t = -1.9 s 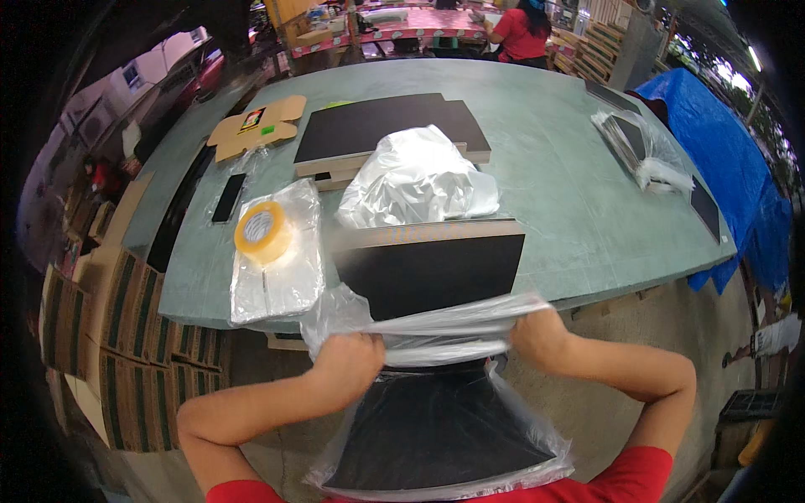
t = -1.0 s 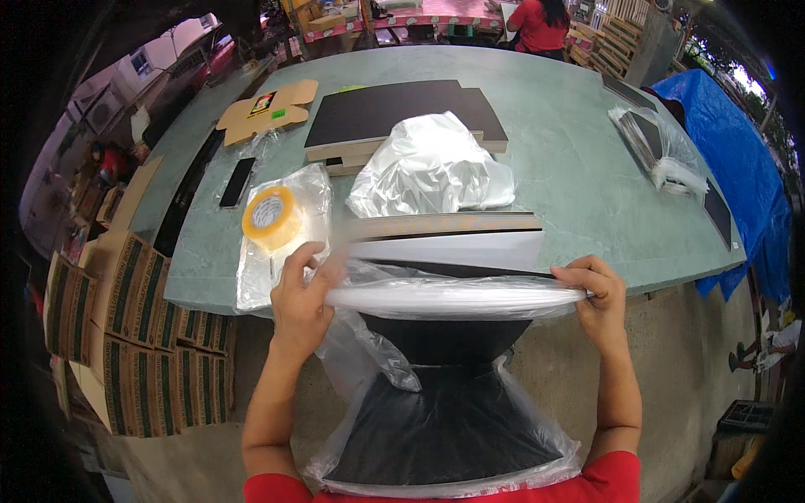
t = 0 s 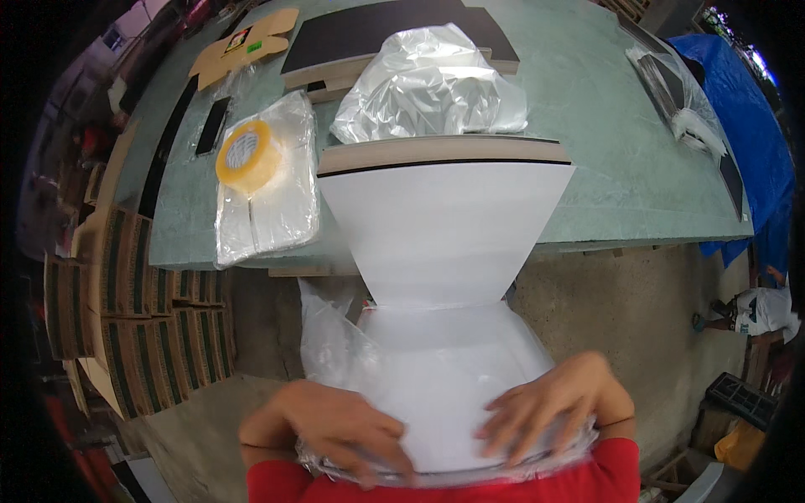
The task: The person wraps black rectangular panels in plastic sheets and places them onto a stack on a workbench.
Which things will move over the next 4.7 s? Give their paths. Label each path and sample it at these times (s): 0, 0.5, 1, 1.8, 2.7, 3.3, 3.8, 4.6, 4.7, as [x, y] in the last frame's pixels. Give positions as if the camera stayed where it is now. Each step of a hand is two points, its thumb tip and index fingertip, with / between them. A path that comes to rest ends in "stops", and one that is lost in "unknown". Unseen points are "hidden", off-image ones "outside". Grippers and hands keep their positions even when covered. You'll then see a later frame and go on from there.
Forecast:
black and white rectangular panel: [443, 384] [448, 400] [448, 400] [448, 400] [448, 400] [448, 400] [448, 400] hidden hidden
black and white rectangular panel: [443, 233] [443, 233] [443, 233] [443, 233] [443, 233] [443, 233] [425, 252] [443, 373] [443, 373]
clear plastic bag: [443, 390] [447, 415] [447, 415] [447, 415] [447, 415] [447, 415] [447, 415] hidden hidden
clear plastic bag: [333, 346] [452, 282] [431, 305] [440, 269] [434, 326] [464, 285] [409, 208] [443, 378] [443, 378]
left hand: [372, 470]/[402, 462] [454, 285]/[454, 212] [402, 258]/[403, 252] [466, 333]/[451, 320] [415, 279]/[428, 278] [378, 333]/[361, 324] [269, 199]/[273, 143] [346, 306]/[353, 302] [350, 326]/[360, 324]
right hand: [566, 454]/[507, 464] [430, 294]/[428, 277] [477, 318]/[475, 292] [488, 277]/[489, 294] [465, 369]/[462, 366] [543, 311]/[524, 286] [566, 214]/[550, 158] [536, 287]/[532, 282] [547, 304]/[536, 296]

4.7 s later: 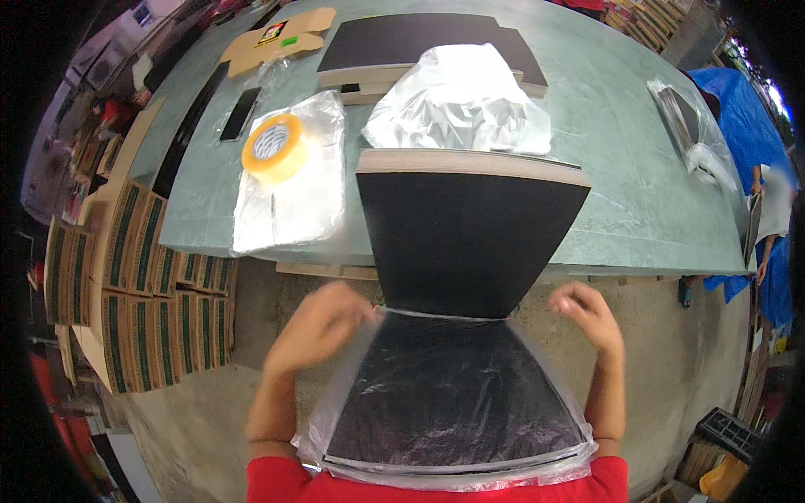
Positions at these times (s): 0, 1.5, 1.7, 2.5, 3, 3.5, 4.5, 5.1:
clear plastic bag: hidden hidden [472, 99] [503, 65] [216, 7] [431, 285] [466, 257] [472, 238]
left hand: [362, 329]/[372, 328] [511, 124]/[511, 113] [511, 113]/[513, 106] [503, 48]/[497, 46] [272, 62]/[272, 53] [395, 245]/[401, 254] [482, 294]/[455, 278] [498, 279]/[484, 267]
right hand: [553, 321]/[542, 313] [456, 349]/[443, 339] [456, 349]/[445, 339] [455, 347]/[445, 337] [457, 343]/[449, 333] [506, 258]/[485, 244] [496, 274]/[500, 270] [513, 276]/[505, 278]

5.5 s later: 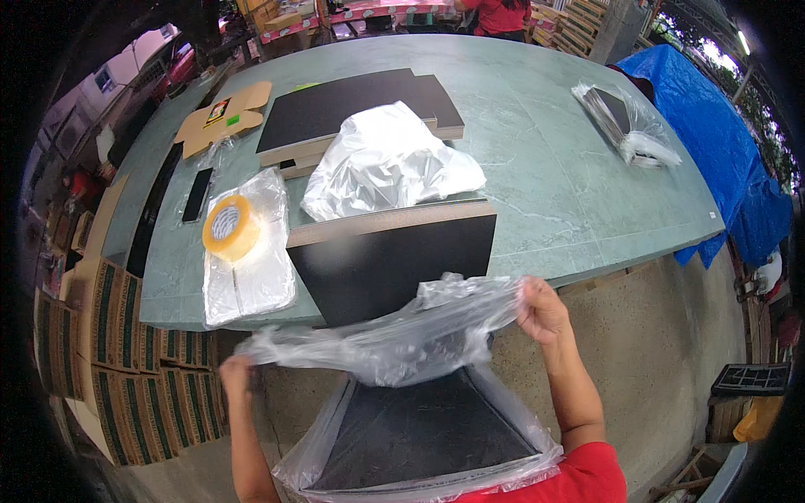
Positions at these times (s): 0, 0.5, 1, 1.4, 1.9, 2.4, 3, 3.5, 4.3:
black and white rectangular panel: [400, 279] [400, 279] [400, 279] [400, 279] [400, 279] [393, 301] [418, 380] [400, 406] [403, 418]
clear plastic bag: [396, 337] [404, 329] [408, 320] [451, 372] [396, 334] [395, 273] [419, 384] [401, 411] [413, 427]
clear plastic bag: hidden hidden [311, 296] [309, 311] [308, 324] [341, 349] [304, 357] [312, 362] [401, 317]
left hand: [243, 354]/[249, 356] [369, 329]/[366, 337] [409, 342]/[408, 336] [371, 366]/[369, 370] [341, 385]/[327, 380] [285, 280]/[291, 237] [348, 367]/[349, 366] [372, 460]/[392, 450] [375, 293]/[371, 291]
right hand: [522, 286]/[512, 290] [454, 303]/[447, 311] [432, 312]/[432, 297] [446, 414]/[444, 414] [489, 320]/[487, 310] [516, 261]/[493, 219] [477, 350]/[474, 348] [495, 439]/[454, 438] [438, 366]/[433, 350]

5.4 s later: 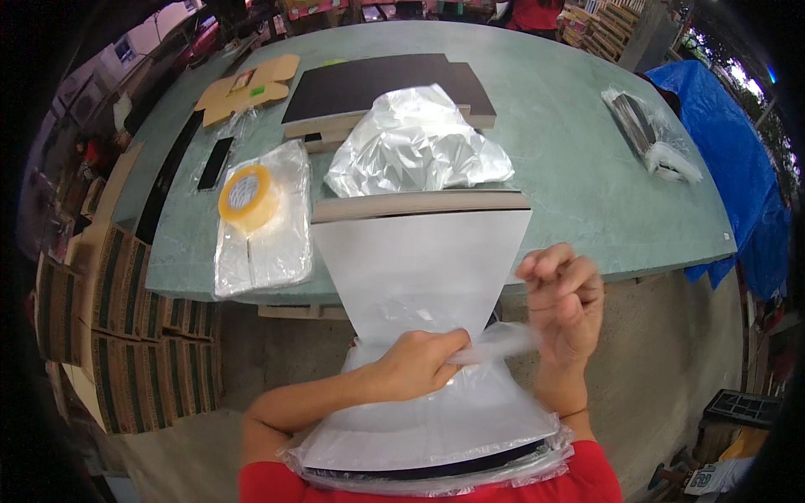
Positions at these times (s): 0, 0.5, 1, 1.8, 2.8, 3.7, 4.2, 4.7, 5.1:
black and white rectangular panel: [424, 277] [424, 277] [424, 277] [424, 277] [420, 415] [431, 411] stops
clear plastic bag: [484, 346] [435, 346] [429, 376] [390, 251] [420, 419] [431, 415] stops
clear plastic bag: hidden hidden hidden hidden hidden hidden [453, 153] [462, 144] [440, 139]
left hand: [461, 359]/[453, 345] [421, 318]/[429, 324] [370, 347]/[376, 330] [282, 241]/[274, 212] [353, 345]/[359, 341] [489, 166]/[487, 152] [463, 138]/[466, 133] [463, 109]/[457, 106] [421, 83]/[424, 82]
right hand: [521, 329]/[521, 287] [488, 367]/[448, 363] [523, 401]/[519, 389] [530, 263]/[523, 228] [480, 341]/[478, 340] [432, 382]/[418, 375] stops

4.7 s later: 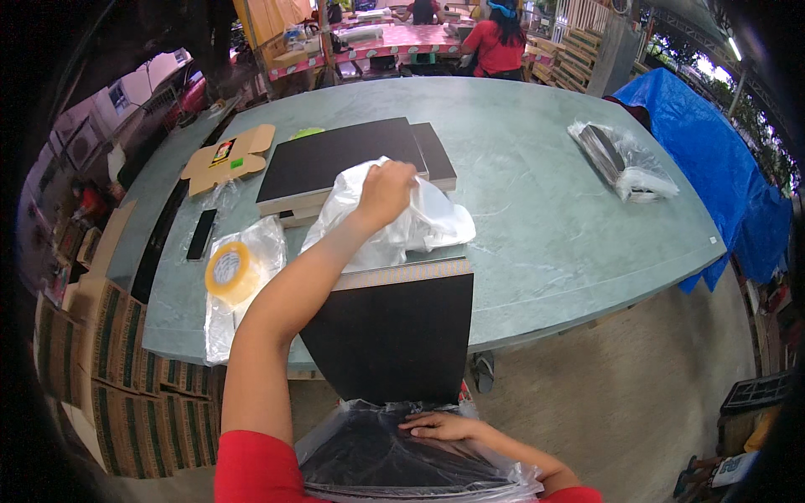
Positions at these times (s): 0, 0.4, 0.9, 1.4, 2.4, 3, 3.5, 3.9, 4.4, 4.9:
clear plastic bag: [415, 214] [394, 211] [286, 335] [374, 351] [395, 363] [374, 374] [397, 377] [358, 395] [346, 368] [405, 375]
clear plastic bag: hidden hidden hidden hidden hidden [260, 366] [286, 384] [231, 419] [274, 398] [262, 387]
left hand: [412, 180]/[407, 176] [371, 159]/[374, 157] [323, 382]/[323, 366] [312, 334]/[330, 330] [379, 381]/[383, 360] [338, 392]/[332, 384] [346, 403]/[347, 397] [244, 382]/[241, 380] [266, 350]/[263, 351] [383, 383]/[388, 383]
right hand: [412, 434]/[398, 428] [411, 435]/[398, 429] [419, 412]/[407, 390] [428, 360]/[412, 351] [427, 353]/[414, 349] [405, 380]/[400, 379] [467, 336]/[459, 330] [436, 367]/[436, 368] [446, 364]/[441, 367] [428, 368]/[423, 374]

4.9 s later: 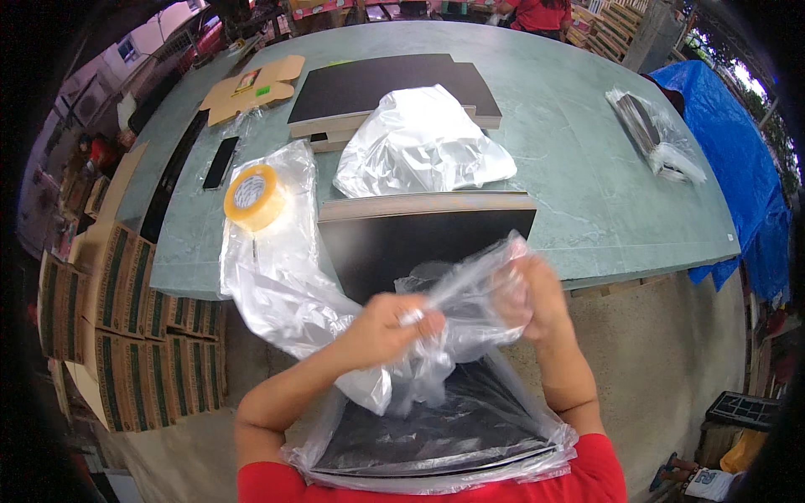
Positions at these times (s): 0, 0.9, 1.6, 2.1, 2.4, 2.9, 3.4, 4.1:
black and white rectangular panel: [428, 264] [428, 264] [433, 281] [434, 330] [428, 396] [426, 397] [428, 413] [428, 413]
clear plastic bag: [459, 308] [439, 317] [430, 254] [434, 320] [428, 400] [426, 404] [428, 419] [428, 419]
clear plastic bag: [296, 317] [293, 321] [368, 322] [299, 368] [305, 367] [329, 347] [404, 322] [425, 324]
left hand: [440, 314]/[439, 316] [346, 343]/[349, 339] [307, 257]/[313, 214] [305, 328]/[314, 297] [367, 349]/[370, 350] [399, 435]/[408, 428] [375, 247]/[387, 256] [418, 309]/[398, 314]
right hand: [488, 301]/[478, 308] [509, 339]/[511, 330] [542, 254]/[526, 205] [553, 320]/[536, 297] [484, 343]/[484, 341] [474, 442]/[439, 431] [442, 337]/[437, 328] [465, 322]/[465, 317]

